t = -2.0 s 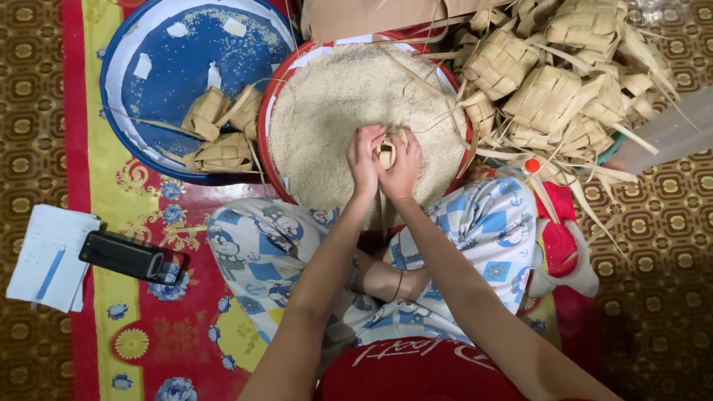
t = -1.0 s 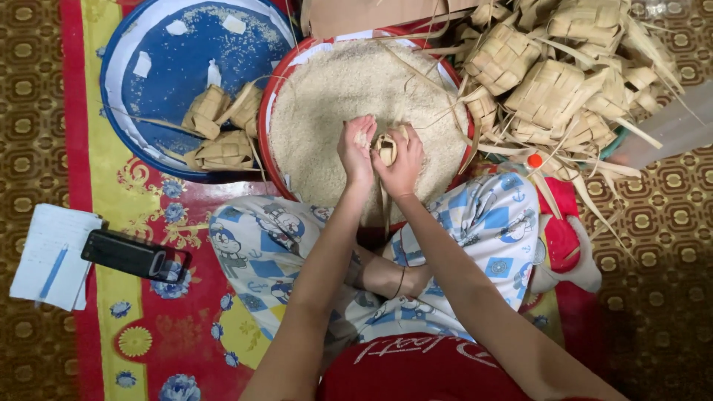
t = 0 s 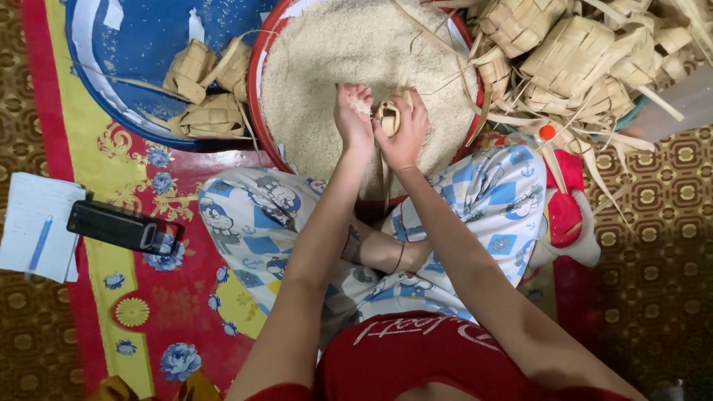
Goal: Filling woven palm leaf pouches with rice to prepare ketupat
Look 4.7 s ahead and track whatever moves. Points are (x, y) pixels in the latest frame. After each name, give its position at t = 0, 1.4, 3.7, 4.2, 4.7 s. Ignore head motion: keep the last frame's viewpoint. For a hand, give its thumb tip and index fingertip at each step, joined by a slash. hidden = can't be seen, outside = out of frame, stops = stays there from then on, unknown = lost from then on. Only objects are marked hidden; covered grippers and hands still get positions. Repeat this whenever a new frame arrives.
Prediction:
woven palm leaf ketupat pouch: (394, 116) (397, 118) (412, 133) stops
left hand: (336, 82)/(354, 86) (388, 81)/(345, 46) (346, 115)/(342, 119) (350, 118)/(345, 121) (354, 104)/(350, 103)

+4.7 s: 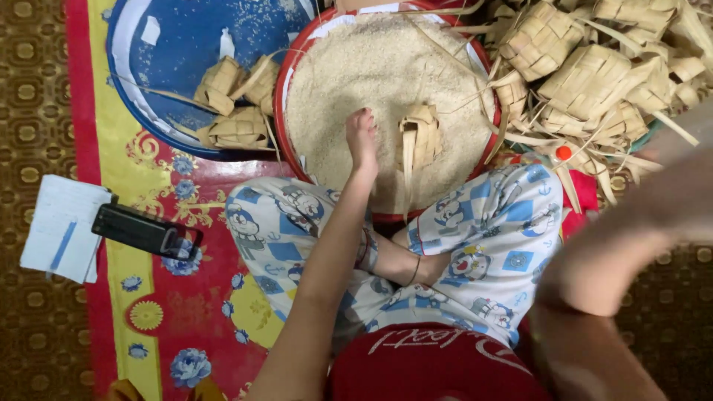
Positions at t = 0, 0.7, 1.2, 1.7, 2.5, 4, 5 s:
woven palm leaf ketupat pouch: (420, 135) (408, 126) (402, 124) stops
left hand: (365, 108)/(361, 107) (363, 104)/(365, 96) (371, 102)/(374, 103) (343, 104)/(364, 100) (391, 100)/(400, 96) (358, 89)/(376, 89) (345, 91)/(361, 88)
right hand: (678, 11)/outside (402, 108)/(407, 89) (375, 131)/(397, 102) (375, 130)/(397, 102) (381, 129)/(402, 99) stops

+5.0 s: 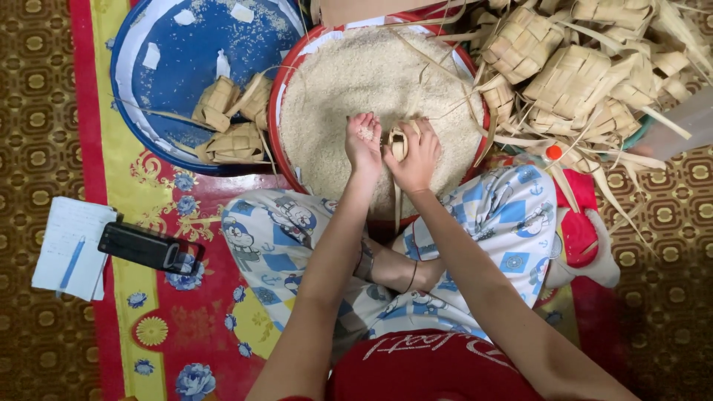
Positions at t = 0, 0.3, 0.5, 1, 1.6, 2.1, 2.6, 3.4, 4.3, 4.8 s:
left hand: (348, 115)/(363, 112) (375, 104)/(401, 97) (367, 109)/(384, 103) (352, 118)/(366, 114) (364, 112)/(378, 110) (354, 115)/(368, 110) (384, 110)/(404, 106) (380, 115)/(381, 115) (387, 108)/(409, 105) (358, 119)/(364, 111)

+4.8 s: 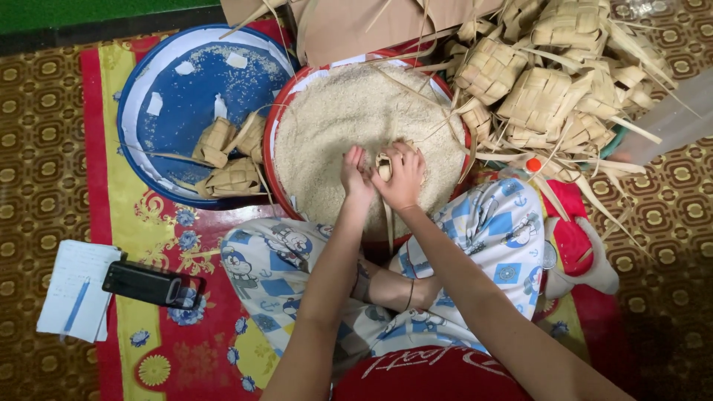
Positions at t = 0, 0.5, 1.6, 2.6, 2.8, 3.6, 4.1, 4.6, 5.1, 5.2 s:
woven palm leaf ketupat pouch: (392, 164) (392, 165) (391, 169) (390, 174) (394, 173) (389, 175) (387, 169) (366, 180) stops
left hand: (348, 150)/(354, 143) (369, 137)/(389, 132) (368, 147)/(382, 143) (370, 149)/(388, 146) (379, 153)/(394, 151) (380, 172)/(383, 151) (373, 160)/(377, 148) (375, 174)/(379, 157) (425, 162)/(424, 140) (414, 147)/(414, 127)
right hand: (369, 167)/(382, 149) (370, 166)/(382, 149) (373, 170)/(386, 155) (374, 173)/(386, 158) (381, 168)/(388, 157) (368, 176)/(386, 160) (398, 157)/(404, 133) (425, 141)/(414, 134) (430, 136)/(422, 130) (420, 137)/(413, 122)

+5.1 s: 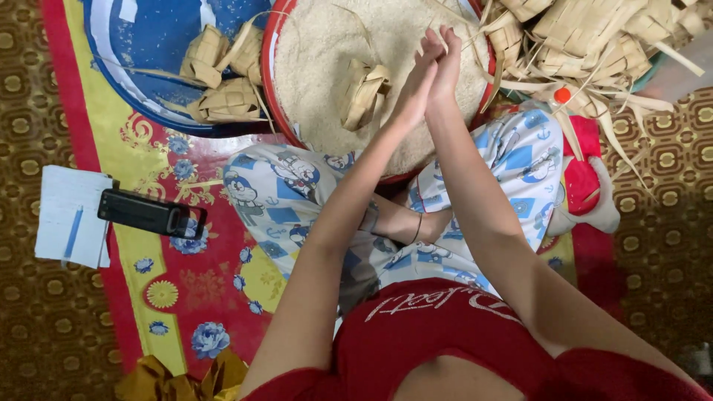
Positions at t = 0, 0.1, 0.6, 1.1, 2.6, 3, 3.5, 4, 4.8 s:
woven palm leaf ketupat pouch: (363, 94) (363, 94) (369, 86) (336, 87) (372, 92) stops
left hand: (442, 68)/(444, 38) (430, 47)/(432, 19) (381, 78)/(388, 65) (315, 61)/(330, 60) (380, 82)/(387, 74) (397, 90)/(386, 71) (395, 95)/(386, 78) (397, 99)/(391, 80) (393, 99)/(385, 80)
right hand: (451, 33)/(441, 25) (441, 33)/(431, 12) (382, 143)/(386, 101) (380, 126)/(363, 110) (388, 124)/(388, 118) (391, 129)/(390, 121) (389, 130)/(389, 116) (389, 136)/(390, 128) (428, 74)/(419, 71)

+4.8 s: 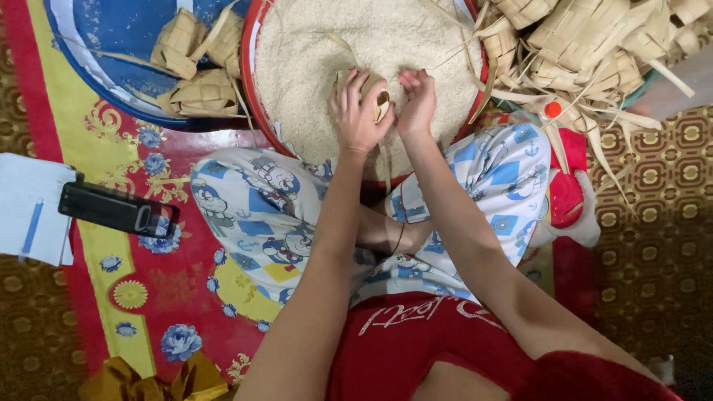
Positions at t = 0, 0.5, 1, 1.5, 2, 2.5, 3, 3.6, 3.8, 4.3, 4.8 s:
right hand: (425, 77)/(416, 73) (420, 53)/(403, 56) (426, 69)/(413, 63) (409, 58)/(389, 61) (432, 65)/(419, 57) (402, 66)/(393, 59) (418, 58)/(400, 63) (432, 64)/(421, 62) (419, 60)/(399, 71) (433, 64)/(422, 65) (410, 68)/(395, 72)

